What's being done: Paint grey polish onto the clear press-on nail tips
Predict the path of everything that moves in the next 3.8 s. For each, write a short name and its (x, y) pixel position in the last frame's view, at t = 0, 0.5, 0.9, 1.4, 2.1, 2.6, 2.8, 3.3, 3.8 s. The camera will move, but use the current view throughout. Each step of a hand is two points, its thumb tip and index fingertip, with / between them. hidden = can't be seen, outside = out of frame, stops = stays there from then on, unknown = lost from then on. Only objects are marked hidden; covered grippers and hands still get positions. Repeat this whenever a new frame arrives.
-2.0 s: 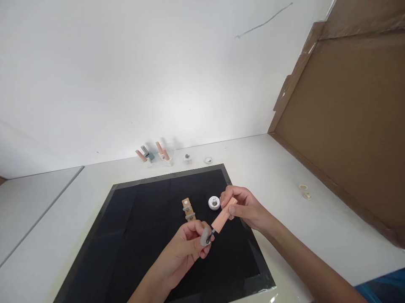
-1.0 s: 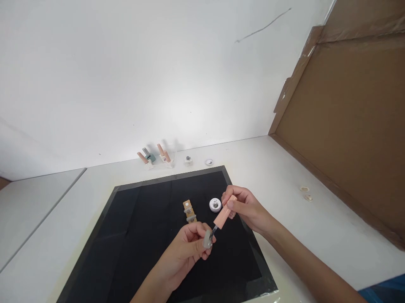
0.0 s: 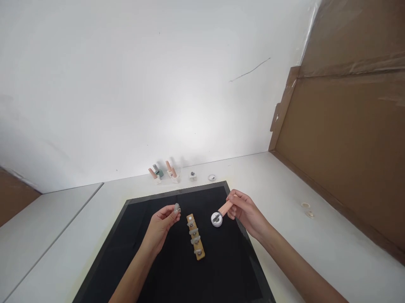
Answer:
press-on nail tip on metal stand: (177, 208) (187, 211) (188, 211) (191, 213) (193, 214) (190, 216) stops
left hand: (180, 209)/(179, 208) (189, 212)/(188, 211) (191, 212)/(190, 212) (193, 215)/(192, 214) (193, 217)/(194, 216) (192, 218)/(193, 219) stops

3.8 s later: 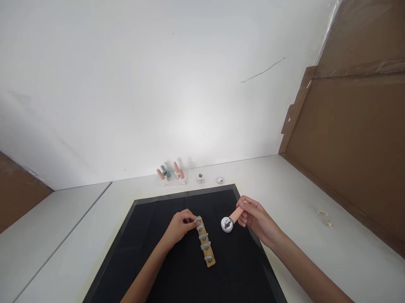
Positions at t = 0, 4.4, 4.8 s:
peach-handled nail polish brush: (237, 214) (219, 250) (237, 210)
wooden nail tip holder: (205, 242) (77, 248) (228, 268)
left hand: (200, 221)/(201, 223) (60, 257)/(64, 257) (211, 264)/(211, 253)
right hand: (238, 200)/(240, 210) (223, 278)/(212, 262) (238, 211)/(231, 208)

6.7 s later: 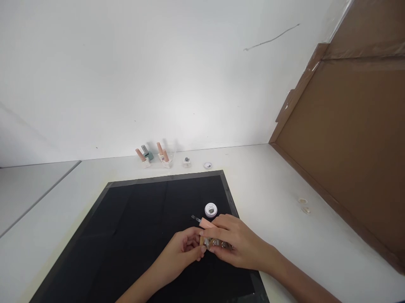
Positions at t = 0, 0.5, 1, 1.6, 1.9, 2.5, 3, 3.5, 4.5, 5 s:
peach-handled nail polish brush: (208, 225) (217, 215) (219, 216) (220, 217) (220, 221) (220, 222) (231, 203) (226, 206) (233, 198) (234, 197)
wooden nail tip holder: (221, 244) (223, 245) (220, 243) (220, 242) (220, 243) (220, 242) (221, 242) (222, 249) (217, 250) (217, 262)
left hand: (208, 247)/(210, 244) (209, 248)/(210, 240) (207, 242)/(206, 236) (206, 242)/(205, 236) (206, 240)/(206, 235) (208, 240)/(207, 235) (205, 240)/(206, 232) (206, 244)/(208, 236) (201, 245)/(197, 246) (203, 255)/(194, 258)
right hand: (214, 245)/(202, 241) (229, 243)/(211, 227) (232, 245)/(214, 229) (229, 237)/(213, 224) (229, 238)/(212, 227) (226, 236)/(211, 230) (230, 212)/(219, 202) (223, 207)/(216, 211) (236, 193)/(229, 199) (237, 194)/(229, 199)

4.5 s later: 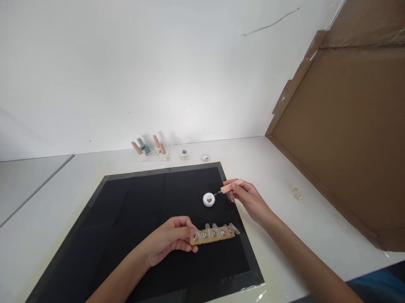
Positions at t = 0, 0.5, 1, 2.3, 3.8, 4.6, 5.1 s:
peach-handled nail polish brush: (228, 187) (230, 186) (245, 175) (224, 220) (223, 213) (221, 220) (223, 221)
wooden nail tip holder: (213, 235) (213, 245) (199, 225) (189, 221) (193, 220) stops
left hand: (198, 231)/(194, 232) (200, 239)/(191, 242) (199, 252)/(205, 227) (206, 234)/(206, 224) (207, 237)/(208, 224) stops
right hand: (232, 182)/(225, 188) (233, 183)/(225, 188) (249, 173)/(244, 177) (222, 220)/(221, 222) (221, 212)/(221, 216) (220, 220)/(220, 223) (221, 222)/(222, 224)

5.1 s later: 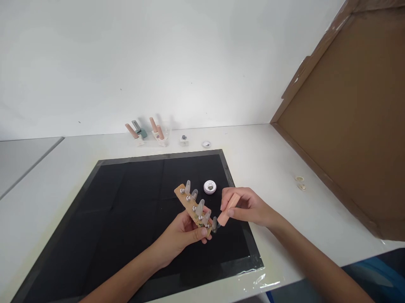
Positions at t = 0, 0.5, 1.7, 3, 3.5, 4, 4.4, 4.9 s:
peach-handled nail polish brush: (228, 211) (230, 208) (228, 203) (222, 205) (226, 209) (229, 209) (230, 201) (229, 200)
right hand: (225, 212)/(226, 214) (227, 207)/(227, 210) (228, 200)/(225, 202) (221, 203)/(220, 200) (226, 208)/(224, 205) (229, 207)/(228, 204) (230, 200)/(229, 199) (227, 197)/(227, 198)

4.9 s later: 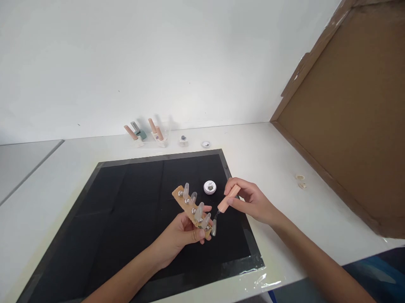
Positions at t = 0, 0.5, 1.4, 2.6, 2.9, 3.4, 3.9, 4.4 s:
peach-handled nail polish brush: (228, 200) (226, 201) (225, 213) (222, 211) (227, 197) (223, 182) stops
right hand: (227, 197)/(227, 198) (224, 197)/(225, 198) (222, 212)/(225, 213) (220, 210)/(223, 211) (224, 193)/(226, 194) (224, 182)/(222, 182) (223, 184)/(220, 184) (224, 182)/(224, 182)

